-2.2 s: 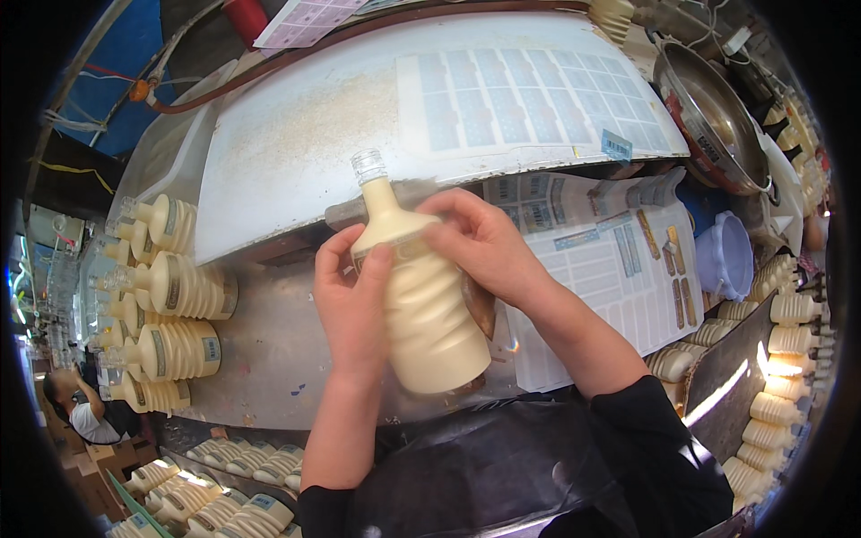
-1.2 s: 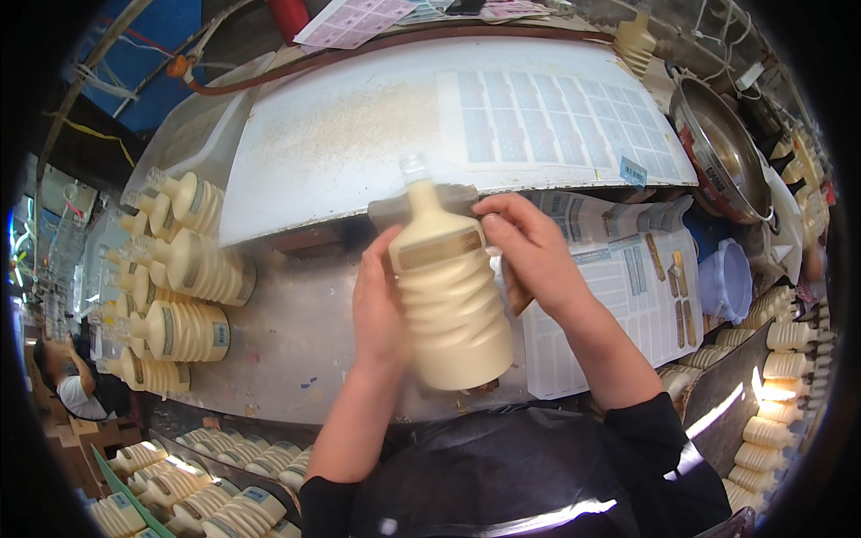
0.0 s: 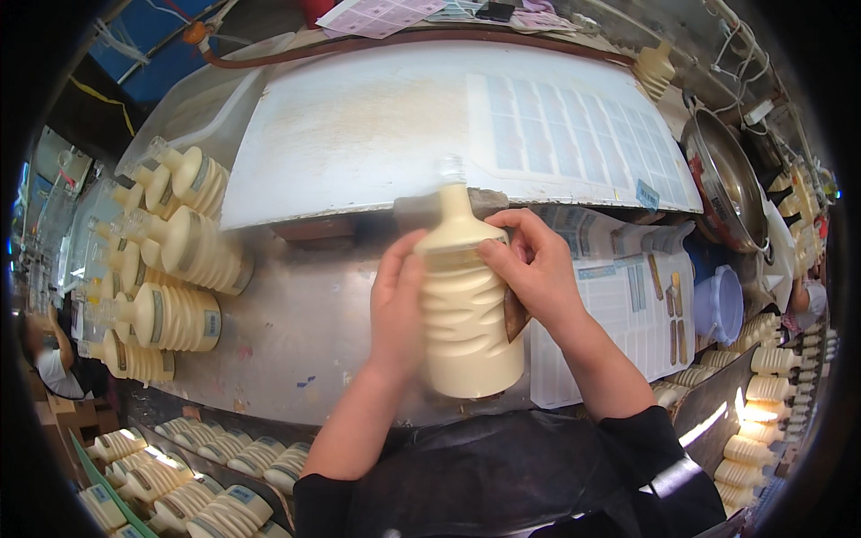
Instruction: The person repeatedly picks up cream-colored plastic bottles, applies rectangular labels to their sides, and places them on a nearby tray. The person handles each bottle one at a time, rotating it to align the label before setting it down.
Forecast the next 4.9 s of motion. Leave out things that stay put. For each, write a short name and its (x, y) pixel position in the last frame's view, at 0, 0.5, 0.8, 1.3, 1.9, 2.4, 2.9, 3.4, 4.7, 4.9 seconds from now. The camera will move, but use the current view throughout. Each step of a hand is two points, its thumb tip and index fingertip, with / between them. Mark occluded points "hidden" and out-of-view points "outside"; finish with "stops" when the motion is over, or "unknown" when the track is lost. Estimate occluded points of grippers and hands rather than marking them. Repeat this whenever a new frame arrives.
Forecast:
flat brown scraper: (515, 313) (532, 310) (533, 310) (529, 315) (544, 239) (525, 229) (497, 215) (508, 206) (443, 201) (504, 208)
gold label strip: (457, 254) (471, 249) (476, 246) (465, 256) (470, 254) (471, 256) (472, 254) (469, 257) (431, 259) (455, 256)
left hand: (413, 255)/(426, 234) (473, 289)/(427, 236) (450, 252)/(430, 234) (420, 247)/(427, 238) (430, 245)/(428, 237) (400, 246)/(429, 235) (391, 248)/(431, 236) (431, 252)/(434, 237) (458, 278)/(403, 231) (466, 290)/(407, 232)
right hand: (483, 247)/(490, 229) (494, 252)/(490, 223) (496, 253)/(491, 224) (490, 258)/(486, 227) (552, 224)/(541, 214) (473, 317)/(450, 301) (495, 209)/(499, 178) (517, 206)/(516, 169) (469, 217)/(464, 174) (513, 211)/(512, 176)

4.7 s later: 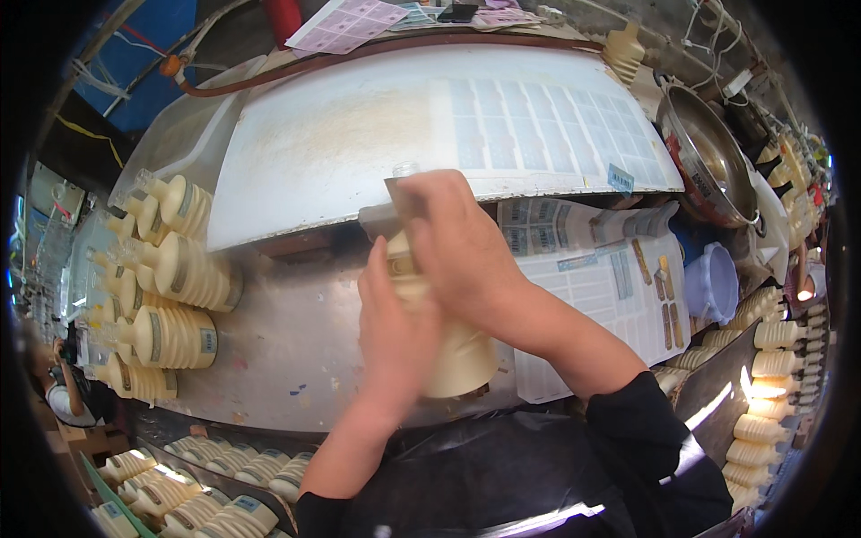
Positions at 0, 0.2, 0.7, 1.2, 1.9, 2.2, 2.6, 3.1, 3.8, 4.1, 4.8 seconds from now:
cream ribbed plastic bottle: (433, 299) (439, 298) (435, 298) (436, 296) (437, 299) (438, 297) (435, 297) (438, 297) (437, 295) (460, 285) (431, 296)
flat brown scraper: (402, 208) (468, 208) (462, 208) (471, 211) (487, 297) (488, 291) (486, 292) (422, 218) (441, 216) (452, 214) (471, 212)
gold label strip: (401, 265) (426, 260) (427, 259) (427, 254) (428, 255) (430, 255) (428, 253) (403, 260) (418, 259) (419, 255) (419, 249)
left hand: (428, 281)/(373, 240) (438, 292)/(378, 241) (397, 252)/(395, 239) (444, 321)/(390, 256) (413, 249)/(394, 235) (408, 248)/(391, 230) (410, 250)/(394, 228) (454, 320)/(401, 257) (457, 329)/(408, 276) (469, 315)/(426, 281) (446, 318)/(372, 250)
right hand: (429, 221)/(421, 180) (477, 211)/(473, 176) (473, 214)/(471, 180) (480, 211)/(482, 173) (444, 242)/(438, 250) (449, 234)/(437, 256) (454, 228)/(442, 250) (439, 218)/(446, 174) (458, 208)/(453, 170) (367, 221)/(375, 208) (490, 211)/(492, 170)

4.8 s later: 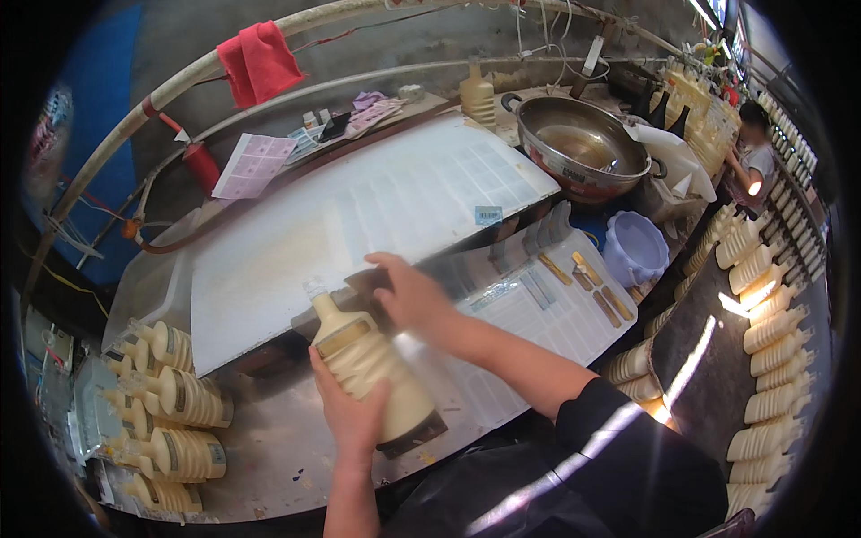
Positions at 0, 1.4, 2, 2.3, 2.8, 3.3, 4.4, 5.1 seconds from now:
flat brown scraper: (371, 296) hidden hidden (519, 285) (469, 434) (590, 270) (488, 443) (468, 419)
wide translucent label with gold emblem: hidden hidden hidden hidden (401, 405) (534, 250) (393, 414) (400, 405)
left hand: (382, 381)/(312, 348) (374, 410)/(321, 381) (382, 411)/(328, 379) (392, 426)/(342, 399) (362, 435)/(348, 399) (384, 424)/(340, 401) (352, 437)/(345, 404) (376, 414)/(354, 397)
right hand: (385, 290)/(375, 259) (506, 264)/(499, 254) (515, 252)/(510, 250) (503, 257)/(501, 254) (409, 404)/(412, 401) (549, 239)/(550, 240) (431, 398)/(421, 400) (424, 388)/(428, 382)

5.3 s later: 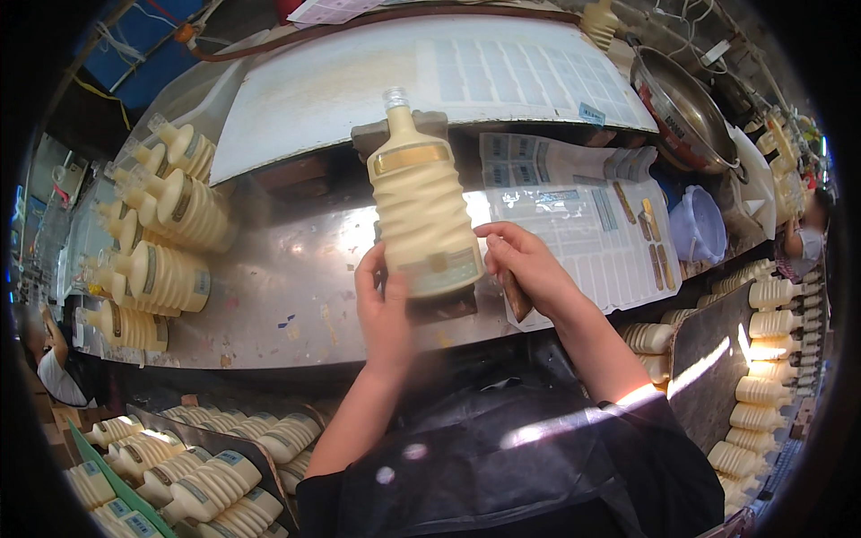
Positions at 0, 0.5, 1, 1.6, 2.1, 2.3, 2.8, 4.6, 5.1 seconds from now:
flat brown scraper: (517, 293) (502, 315) (504, 315) (504, 315) (503, 314) (500, 250) hidden (460, 279) (466, 285)
left hand: (398, 269)/(385, 244) (408, 274)/(386, 244) (402, 272)/(386, 244) (405, 277)/(387, 244) (405, 276)/(386, 244) (409, 279)/(385, 244) (392, 275)/(385, 246) (448, 285)/(412, 242) (453, 287)/(413, 245)
right hand: (483, 245)/(475, 238) (462, 265)/(461, 239) (463, 264)/(463, 238) (466, 264)/(461, 240) (477, 254)/(467, 236) (498, 241)/(489, 228) (456, 318)/(446, 303) (474, 271)/(478, 256) (468, 281)/(473, 263)

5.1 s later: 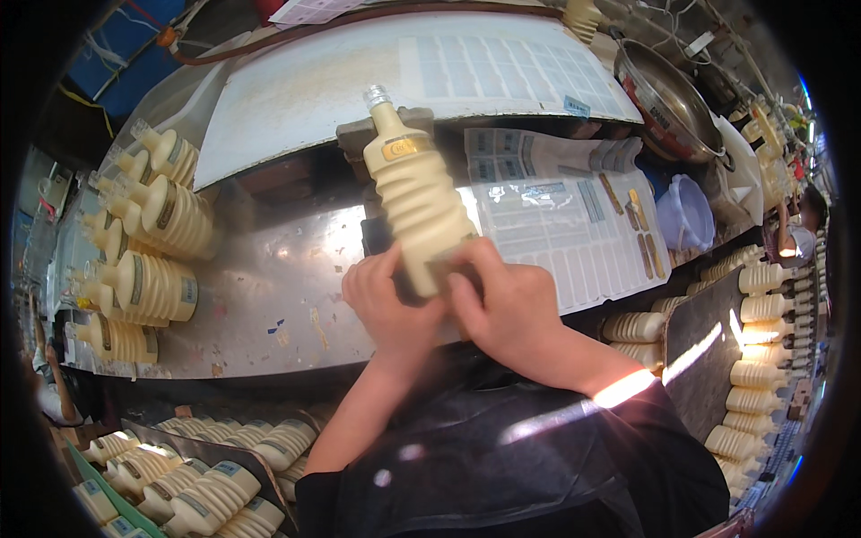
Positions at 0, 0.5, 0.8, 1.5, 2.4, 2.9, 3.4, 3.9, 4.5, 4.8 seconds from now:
cream ribbed plastic bottle: (416, 195) (406, 198) (406, 198) (404, 202) (403, 202) (404, 201) (405, 201) (400, 208) (404, 200) (406, 199)
flat brown scraper: (456, 282) (457, 286) (487, 268) (464, 283) (488, 193) (517, 250) (567, 263) (565, 340) (585, 344) (594, 346)
gold label strip: (402, 147) (394, 155) (393, 154) (391, 155) (391, 161) (399, 154) hidden hidden hidden hidden
grey-blue label strip: (543, 188) (543, 188) (543, 188) (543, 188) (543, 188) (543, 188) (551, 195) (555, 250) (569, 281) (577, 295)
left hand: (443, 285)/(401, 244) (405, 266)/(368, 245) (375, 263)/(369, 242) (372, 265)/(367, 242) (340, 171)/(371, 161) (419, 283)/(387, 244) (419, 283)/(408, 236) (410, 284)/(380, 237) (423, 284)/(395, 234) (420, 257)/(361, 208)
right hand: (458, 278)/(463, 260) (464, 264)/(469, 247) (492, 248)/(495, 236) (472, 259)/(475, 244) (496, 178)/(483, 159) (490, 190)/(471, 196) (567, 224)/(568, 202) (571, 309)/(575, 271) (580, 306)/(575, 329) (589, 312)/(585, 321)

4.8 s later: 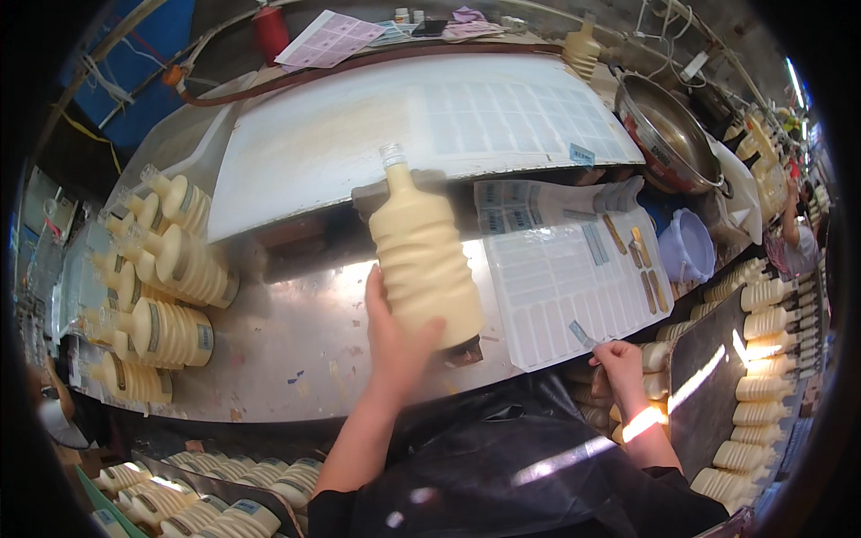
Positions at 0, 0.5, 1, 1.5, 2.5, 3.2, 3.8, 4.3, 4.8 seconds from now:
flat brown scraper: (600, 382) (484, 263) (499, 258) (493, 261) (480, 275) (489, 268) (491, 269) (505, 271) (490, 294)
grey-blue label strip: (583, 335) (391, 214) (416, 220) (415, 219) (413, 223) (416, 222) (417, 223) (420, 222) (410, 221)
left hand: (436, 315)/(377, 265) (382, 267)/(363, 240) (391, 228)/(385, 218) (383, 228)/(378, 217) (378, 236)/(371, 220) (388, 232)/(381, 219) (385, 237)/(378, 220) (428, 271)/(385, 239) (398, 273)/(373, 240)
right hand: (595, 350)/(591, 359) (428, 212)/(431, 220) (456, 219)/(456, 224) (448, 218)/(451, 224) (435, 222)/(437, 216) (447, 217)/(441, 208) (451, 216)/(443, 211) (470, 229)/(449, 227) (460, 233)/(432, 218)

